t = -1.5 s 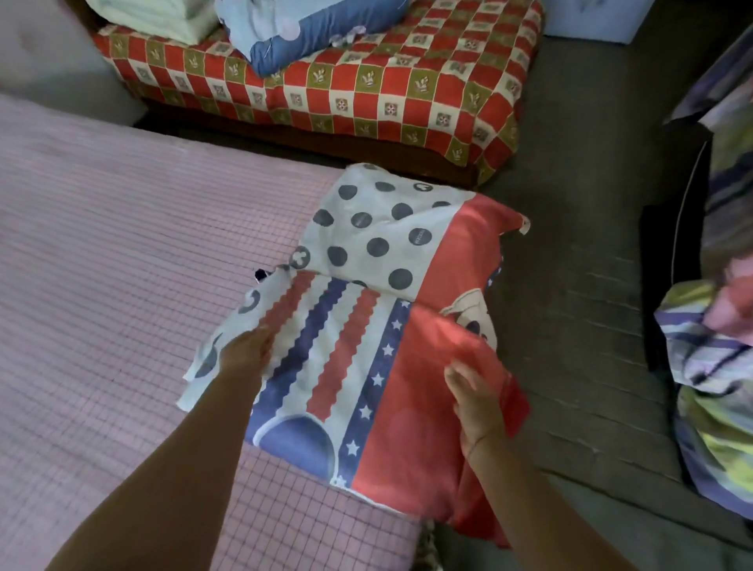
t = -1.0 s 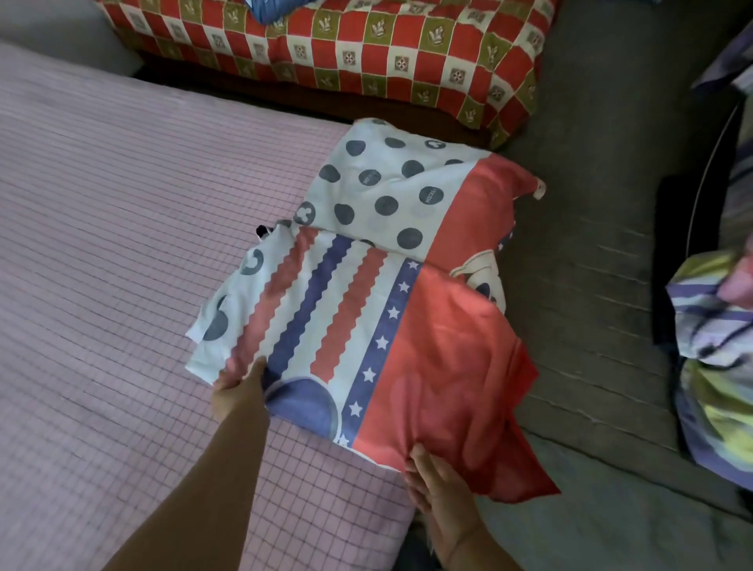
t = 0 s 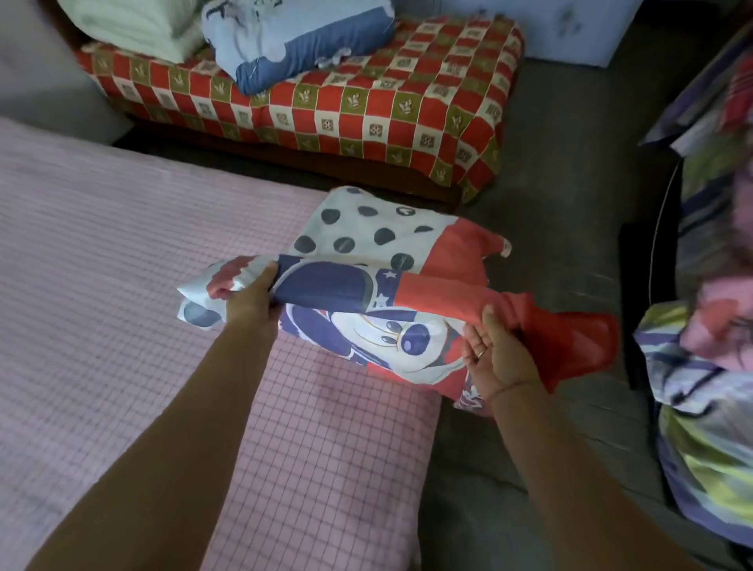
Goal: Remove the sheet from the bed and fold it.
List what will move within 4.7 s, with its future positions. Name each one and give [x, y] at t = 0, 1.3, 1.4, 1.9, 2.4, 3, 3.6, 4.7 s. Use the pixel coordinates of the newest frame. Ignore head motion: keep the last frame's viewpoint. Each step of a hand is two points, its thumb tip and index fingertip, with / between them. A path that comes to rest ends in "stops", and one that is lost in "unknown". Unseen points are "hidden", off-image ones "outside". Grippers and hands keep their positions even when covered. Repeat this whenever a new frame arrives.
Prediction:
red, white and blue Mickey Mouse sheet: [388, 300] [395, 274] [397, 274] [373, 296] [340, 385] [313, 555] [342, 404] [361, 366]
left hand: [272, 265]/[268, 262] [306, 287]/[315, 291] [312, 287]/[319, 285] [272, 319]/[267, 315] [220, 442]/[215, 436] outside [256, 356]/[247, 344] [383, 324]/[370, 306]
right hand: [481, 304]/[469, 303] [461, 332]/[441, 346] [461, 325]/[444, 335] [430, 357]/[426, 353] [411, 481]/[406, 475] outside [440, 396]/[432, 385] [434, 337]/[431, 327]

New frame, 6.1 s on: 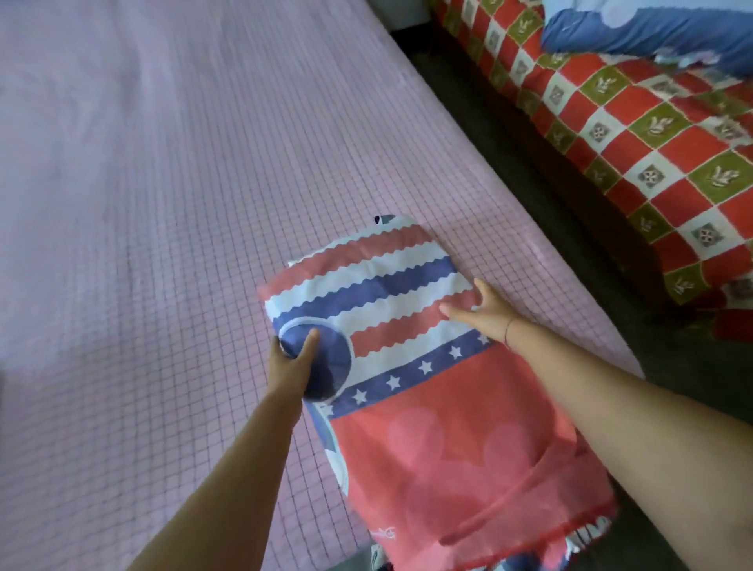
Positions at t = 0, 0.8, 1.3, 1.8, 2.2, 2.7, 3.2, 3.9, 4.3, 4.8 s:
red, white and blue Mickey Mouse sheet: [429, 394] [410, 313] outside [352, 239] [387, 327] [374, 310] [383, 319] [123, 446] hidden hidden
left hand: [318, 330]/[290, 333] [304, 255]/[306, 271] outside [222, 218]/[222, 245] [293, 323]/[289, 347] [298, 280]/[290, 296] [306, 285]/[311, 316] outside unknown
right hand: [437, 301]/[471, 272] [427, 217]/[418, 228] outside [440, 188]/[426, 200] [458, 305]/[456, 309] [420, 263]/[435, 272] [421, 269]/[432, 278] [195, 273]/[215, 278] outside unknown

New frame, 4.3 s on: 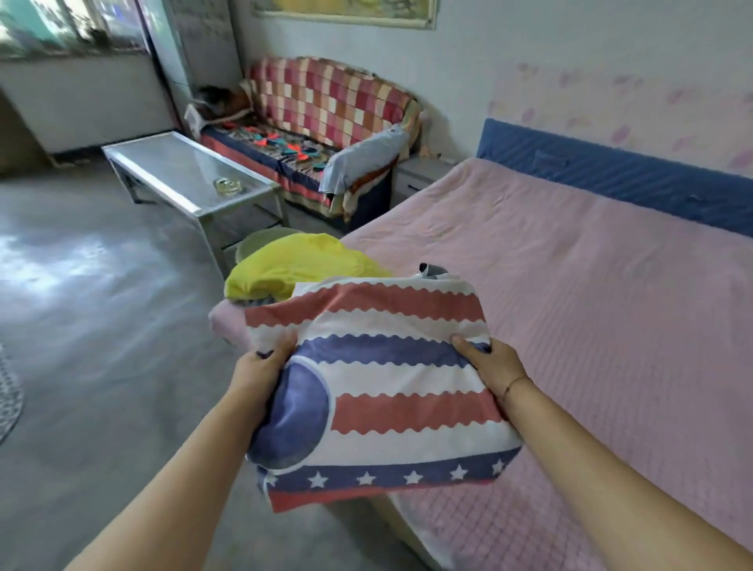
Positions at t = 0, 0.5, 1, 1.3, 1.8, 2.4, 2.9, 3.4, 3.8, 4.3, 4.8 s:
red, white and blue Mickey Mouse sheet: [379, 386] [212, 319] [174, 236] [165, 219] [159, 190] [206, 168] [242, 190] [267, 231] [279, 257] [282, 264] [279, 246]
left hand: [294, 330]/[293, 350] [129, 288]/[139, 302] [107, 222]/[120, 239] [116, 226]/[118, 237] [123, 188]/[123, 191] [180, 166]/[180, 168] [220, 188]/[220, 190] [248, 227]/[247, 230] [260, 254]/[259, 258] [266, 259]/[262, 264] [260, 212]/[259, 220]
right hand: [453, 337]/[456, 342] [280, 273]/[290, 287] [227, 204]/[234, 214] [211, 195]/[218, 203] [202, 176]/[209, 188] [240, 159]/[243, 169] [270, 183]/[271, 190] [291, 225]/[293, 231] [301, 251]/[298, 255] [302, 258]/[304, 264] [284, 211]/[293, 219]

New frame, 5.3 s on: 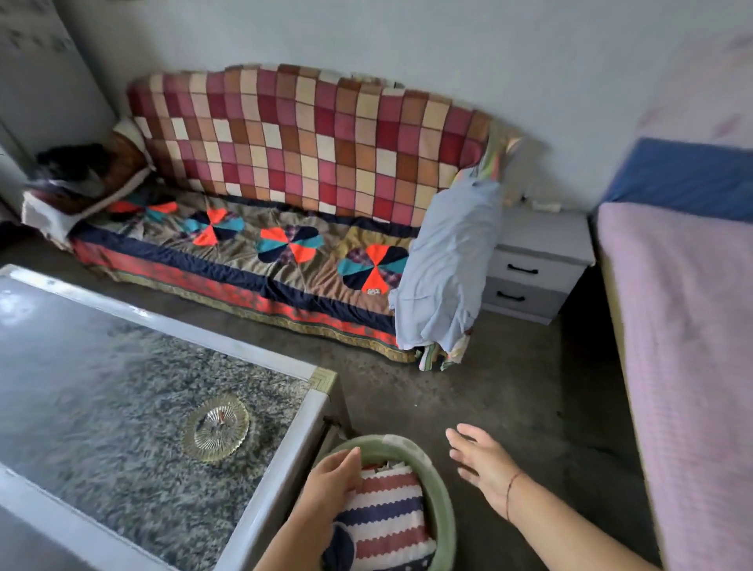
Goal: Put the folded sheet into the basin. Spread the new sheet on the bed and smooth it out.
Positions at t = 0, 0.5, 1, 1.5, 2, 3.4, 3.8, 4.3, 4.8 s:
light blue sheet: [449, 261] [449, 261] [449, 261] [449, 261] [449, 261] [450, 242] [456, 234] [454, 240] [452, 254]
left hand: [364, 452]/[367, 465] [458, 361]/[457, 366] [462, 282]/[457, 295] [476, 218]/[471, 228] [441, 222]/[441, 230] [440, 238]/[443, 237] [469, 219]/[470, 222] [430, 229]/[407, 246] [433, 249]/[420, 268]
right hand: [443, 434]/[450, 427] [572, 368]/[565, 363] [566, 268]/[562, 275] [542, 202]/[540, 212] [493, 198]/[495, 208] [440, 212]/[452, 238] [465, 228]/[472, 234] [473, 231]/[480, 245] [472, 249]/[475, 264]

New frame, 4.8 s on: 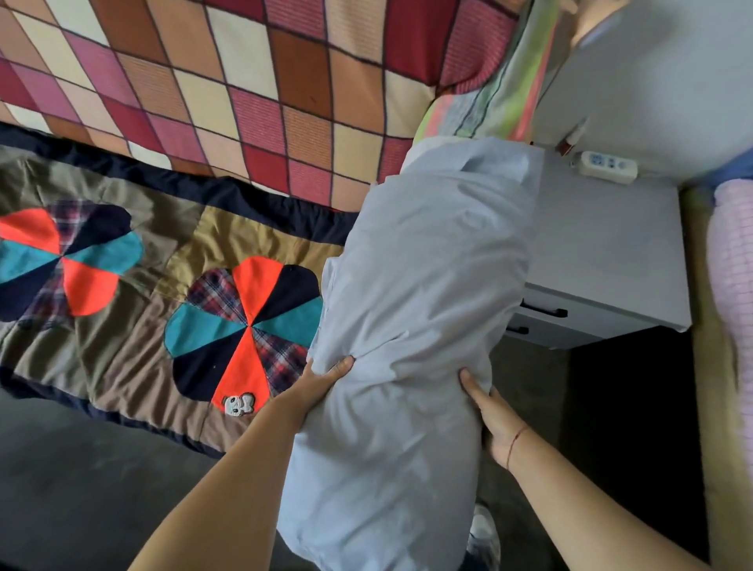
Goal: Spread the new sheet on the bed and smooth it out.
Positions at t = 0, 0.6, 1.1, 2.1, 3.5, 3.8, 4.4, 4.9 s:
light blue sheet: [406, 359] [426, 380] [686, 399] hidden outside outside outside outside
left hand: [359, 351]/[335, 358] [326, 340]/[318, 359] [505, 61]/[454, 136] unknown
right hand: [455, 366]/[457, 367] [503, 360]/[499, 366] outside unknown

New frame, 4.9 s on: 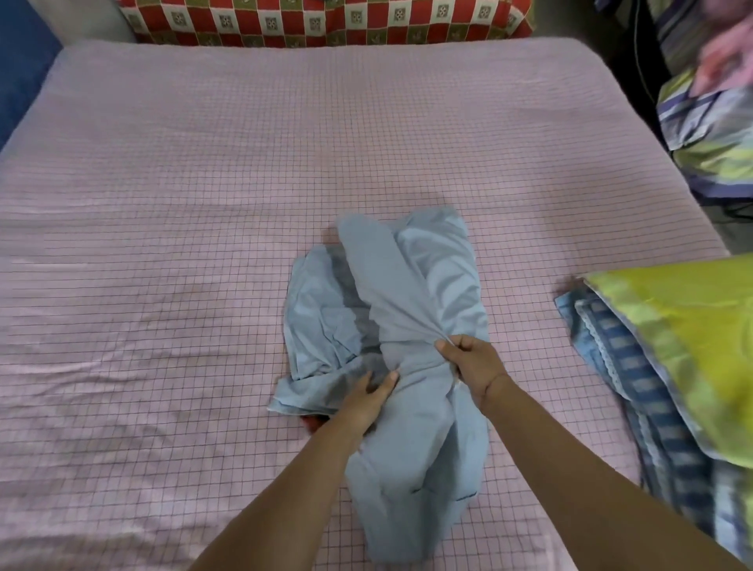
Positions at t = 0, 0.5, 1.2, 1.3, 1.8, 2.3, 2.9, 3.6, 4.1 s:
light blue sheet: [400, 371] [506, 379] [519, 378] [519, 378] [504, 370] [505, 362] [499, 363] [518, 384] [577, 396]
left hand: [397, 367]/[375, 367] [476, 395]/[452, 383] [441, 410]/[437, 416] [414, 416]/[415, 424] [367, 377]/[359, 382] [390, 337]/[384, 348] [468, 369]/[430, 376] [474, 364]/[483, 379] [631, 324]/[608, 322]
right hand: [435, 344]/[442, 353] [677, 374]/[675, 384] [561, 390]/[575, 375] [532, 392]/[554, 373] [479, 387]/[538, 374] [500, 385]/[542, 366] [505, 365]/[514, 353] [615, 381]/[588, 371] outside/[706, 387]

